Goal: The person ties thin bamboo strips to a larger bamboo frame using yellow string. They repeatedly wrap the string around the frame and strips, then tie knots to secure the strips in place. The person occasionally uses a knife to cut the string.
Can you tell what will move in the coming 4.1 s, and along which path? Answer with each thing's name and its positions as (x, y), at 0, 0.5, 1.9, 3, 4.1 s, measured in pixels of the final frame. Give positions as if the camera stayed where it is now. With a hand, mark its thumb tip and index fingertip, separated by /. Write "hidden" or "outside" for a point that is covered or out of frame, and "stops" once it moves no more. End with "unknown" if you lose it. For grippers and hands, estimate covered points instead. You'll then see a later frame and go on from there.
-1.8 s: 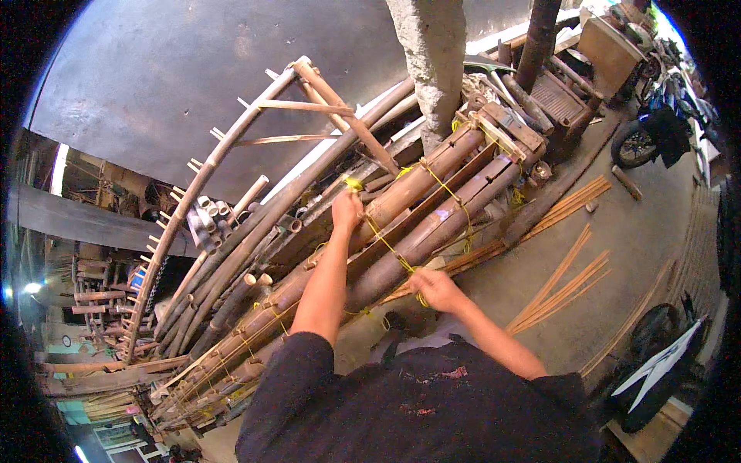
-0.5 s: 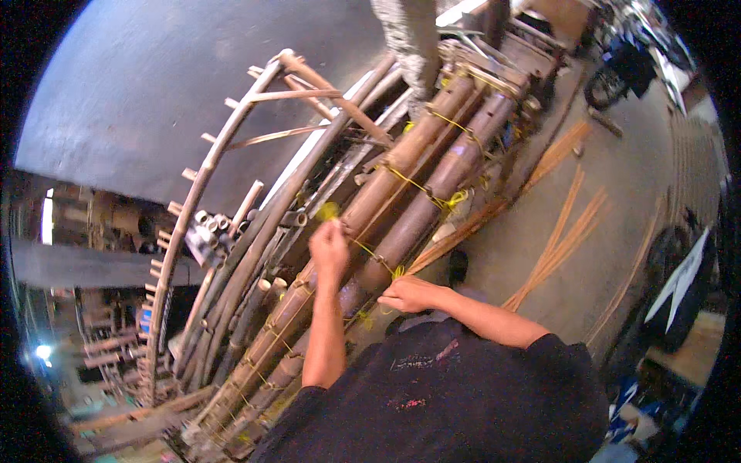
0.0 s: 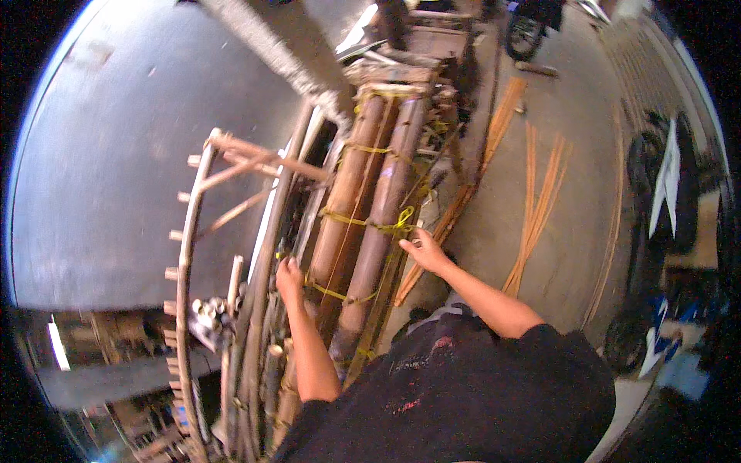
yellow string: (376, 225) (373, 227) (382, 260) (390, 245) (406, 253)
left hand: (293, 259)/(286, 259) (358, 227)/(351, 221) (385, 264)/(390, 260) (390, 247)/(391, 249) (397, 263)/(402, 261)
right hand: (401, 243)/(408, 232) (386, 254)/(385, 245) (469, 306)/(471, 309) (394, 242)/(399, 244) (405, 247)/(408, 253)

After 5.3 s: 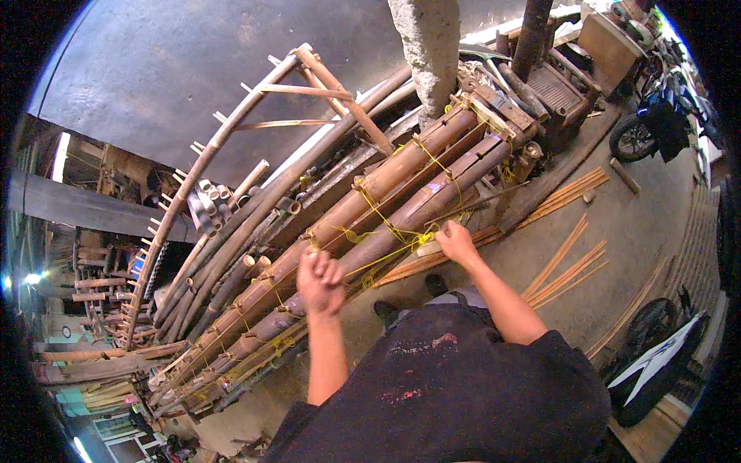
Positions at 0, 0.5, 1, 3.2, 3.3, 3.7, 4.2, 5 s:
yellow string: (405, 241) (438, 259) (387, 203) stops
left hand: (311, 254)/(314, 258) (186, 352)/(189, 353) (364, 324)/(359, 316) (225, 440)/(228, 439) (224, 441)/(226, 440) (212, 447)/(213, 445) (183, 446)/(184, 444) (161, 410)/(163, 410)
right hand: (439, 232)/(445, 231) (483, 265)/(493, 259) (444, 263)/(451, 264) (229, 439)/(231, 434) (227, 440)/(228, 435) (209, 446)/(208, 442) (185, 442)/(185, 441) (160, 405)/(162, 407)

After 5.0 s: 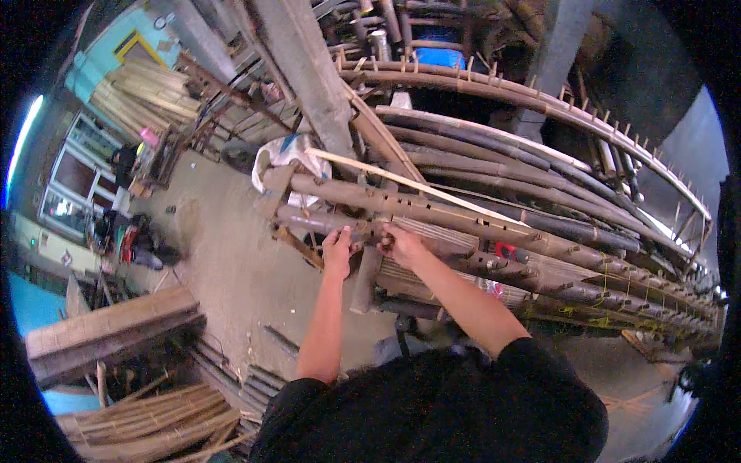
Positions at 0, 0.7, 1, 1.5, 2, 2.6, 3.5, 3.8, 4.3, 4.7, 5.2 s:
left hand: (352, 231)/(355, 235) (352, 246)/(348, 247) (469, 298)/(465, 301) (611, 341)/(605, 341) (670, 350)/(668, 343) (696, 317)/(698, 306) (690, 305)/(688, 302) (698, 304)/(694, 303) (694, 285)/(690, 280) (682, 304)/(682, 298) (692, 299)/(688, 299)
right hand: (386, 228)/(383, 232) (495, 363)/(494, 362) (542, 408)/(537, 407) (574, 399)/(570, 398) (582, 416)/(577, 417) (682, 341)/(678, 340) (706, 293)/(701, 297) (693, 332)/(688, 338) (683, 340)/(682, 333) (696, 296)/(692, 295) (685, 330)/(680, 336)

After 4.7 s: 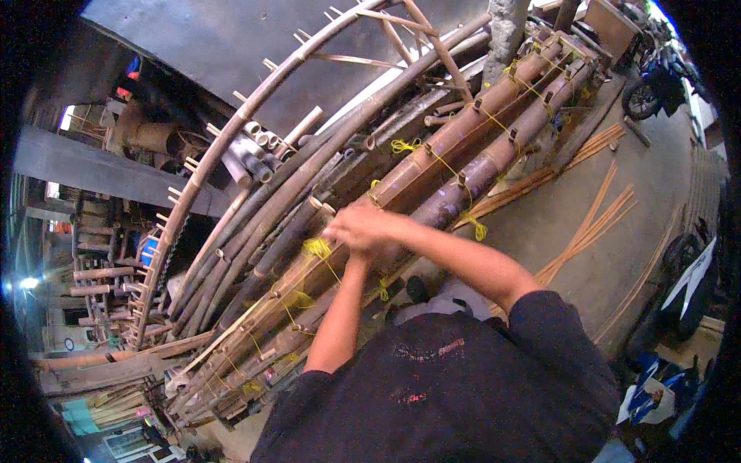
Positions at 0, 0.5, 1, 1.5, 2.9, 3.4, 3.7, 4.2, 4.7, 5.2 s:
yellow string: (376, 208) (396, 234) (387, 213) (387, 213) (387, 213) (387, 213) hidden hidden hidden hidden
yellow string: (324, 257) (324, 257) (335, 271) (286, 247) (332, 269) (332, 269) (332, 269) hidden hidden hidden
yellow string: (287, 310) (287, 310) (287, 310) (287, 310) (308, 269) (323, 291) (378, 226) stops
yellow string: hidden hidden hidden hidden (246, 333) (246, 333) (292, 305) (251, 331) (249, 359) (258, 342)
yellow string: hidden hidden hidden hidden hidden hidden hidden (217, 373) (217, 373) (254, 347)
left hand: (379, 217)/(374, 206) (372, 201)/(373, 205) (322, 202)/(322, 199) (332, 256)/(332, 252) (292, 295)/(292, 285) (271, 290)/(277, 289) (269, 255)/(271, 255) (269, 330)/(263, 320) (260, 324)/(265, 321) (243, 291)/(244, 290)
right hand: (338, 221)/(344, 218) (394, 274)/(408, 278) (390, 282)/(375, 295) (292, 239)/(312, 228) (252, 306)/(263, 298) (295, 353)/(310, 354) (301, 354)/(312, 350) (243, 352)/(244, 349) (244, 360)/(255, 361) (279, 366)/(280, 363)

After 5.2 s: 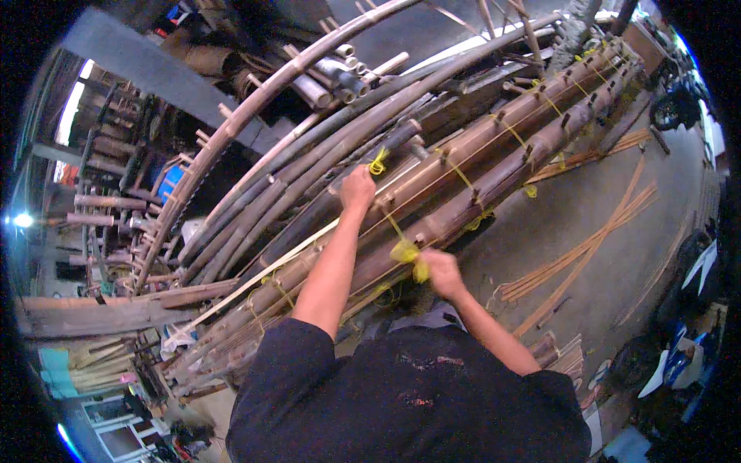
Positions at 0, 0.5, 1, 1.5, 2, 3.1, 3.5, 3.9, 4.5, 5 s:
yellow string: (397, 229) (360, 274) (335, 278) (403, 211) (403, 211) hidden hidden hidden hidden hidden
yellow string: hidden (285, 295) (285, 295) (338, 267) (258, 304) (343, 262) (343, 262) (343, 262) hidden hidden
yellow string: hidden hidden hidden hidden hidden (266, 315) (298, 290) (298, 290) hidden hidden
yellow string: hidden hidden hidden hidden hidden hidden (245, 325) (259, 334) (288, 286) hidden
left hand: (366, 171)/(361, 175) (339, 257)/(334, 248) (328, 253)/(331, 255) (309, 211)/(311, 212) (301, 290)/(294, 279) (261, 300)/(258, 300) (272, 309)/(272, 300) (249, 300)/(257, 298) (293, 237)/(287, 222) outside/(605, 457)
right hand: (428, 259)/(420, 261) (318, 259)/(310, 265) (329, 305)/(343, 306) (347, 321)/(348, 313) (256, 296)/(266, 290) (288, 338)/(284, 337) (235, 301)/(245, 292) (272, 356)/(282, 355) (402, 355)/(409, 347) (496, 360)/(500, 356)

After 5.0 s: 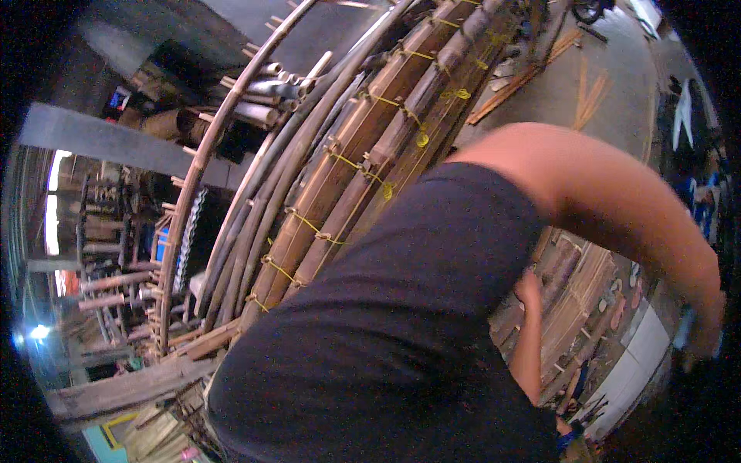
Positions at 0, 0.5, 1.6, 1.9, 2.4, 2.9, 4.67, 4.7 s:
long thin bamboo strip: (582, 87) (582, 87) (582, 87) (586, 148) (593, 129) (625, 34) outside outside
left hand: (669, 322)/(676, 311) (686, 301)/(690, 297) (513, 110)/(506, 112) (525, 122)/(517, 122) (525, 122)/(519, 123) (570, 86)/(565, 86) outside outside
right hand: (515, 275)/(519, 271) (512, 280)/(512, 281) (558, 176)/(557, 184) (569, 186)/(571, 192) (576, 180)/(578, 182) (603, 89)/(601, 92) (571, 33)/(568, 39) (570, 29)/(568, 35)

